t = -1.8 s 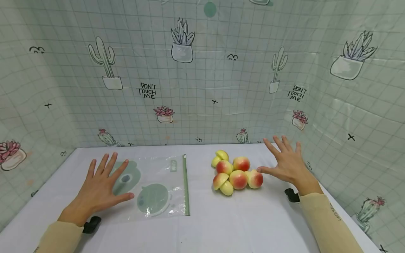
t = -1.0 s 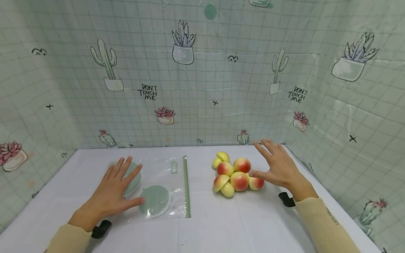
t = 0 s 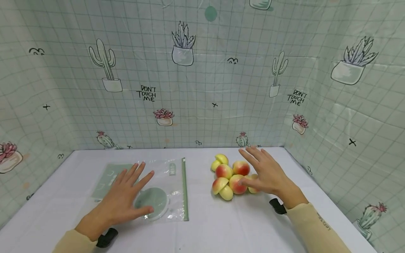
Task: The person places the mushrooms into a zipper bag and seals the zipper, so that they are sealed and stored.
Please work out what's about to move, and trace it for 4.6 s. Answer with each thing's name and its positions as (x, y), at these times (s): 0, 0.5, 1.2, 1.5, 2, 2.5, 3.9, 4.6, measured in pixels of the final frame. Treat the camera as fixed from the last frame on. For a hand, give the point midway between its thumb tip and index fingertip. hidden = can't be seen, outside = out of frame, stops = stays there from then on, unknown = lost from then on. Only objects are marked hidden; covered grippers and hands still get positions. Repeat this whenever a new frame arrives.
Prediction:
left hand: (156, 189) (166, 190) (178, 187) unknown
right hand: (240, 165) (228, 171) (212, 175) (206, 176) (198, 178) (191, 180) (184, 182) (185, 182)

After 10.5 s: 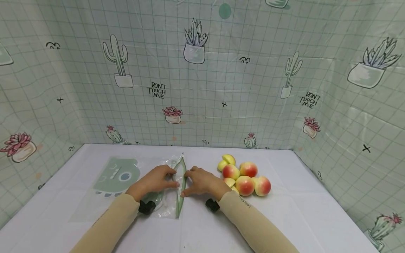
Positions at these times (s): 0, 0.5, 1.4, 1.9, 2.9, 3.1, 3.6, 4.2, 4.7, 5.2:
left hand: (180, 177) (181, 180) (182, 176) (180, 176) (177, 167) (178, 171) stops

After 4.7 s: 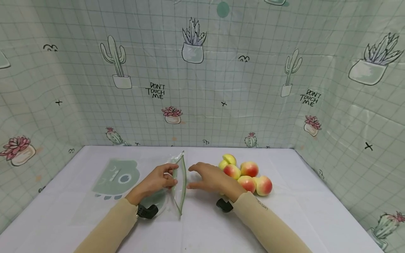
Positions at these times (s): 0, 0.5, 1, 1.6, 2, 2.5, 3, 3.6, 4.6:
red-capped yellow toy mushroom: (230, 186) (230, 186) (230, 186) (230, 186) (227, 189) (226, 191) (224, 191) (223, 193) (219, 190)
right hand: (190, 177) (202, 178) (216, 182) (223, 184) (225, 186) (224, 189) (223, 190) (221, 192) (219, 188)

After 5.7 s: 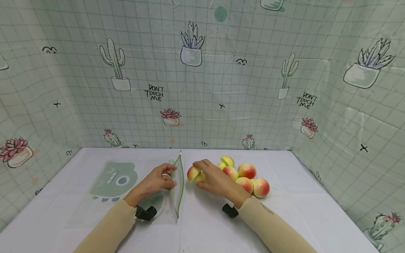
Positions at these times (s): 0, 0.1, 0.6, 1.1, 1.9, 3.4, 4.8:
red-capped yellow toy mushroom: (196, 175) (195, 174) (190, 173) (186, 174) (183, 175) (179, 175) (179, 173)
right hand: (197, 173) (196, 172) (190, 171) (188, 171) (184, 172) (182, 174) (189, 171)

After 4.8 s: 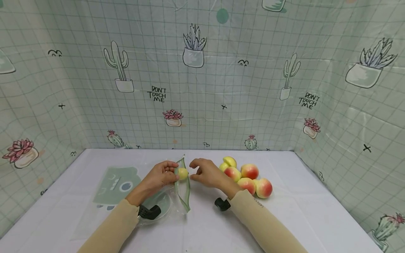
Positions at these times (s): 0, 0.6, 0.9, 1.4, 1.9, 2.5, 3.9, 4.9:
red-capped yellow toy mushroom: (233, 174) (233, 174) (233, 174) (233, 174) (231, 176) (230, 176) (215, 180) (212, 181)
right hand: (192, 172) (208, 168) (218, 166) (226, 169) (228, 170) (228, 173) (216, 180) (212, 181)

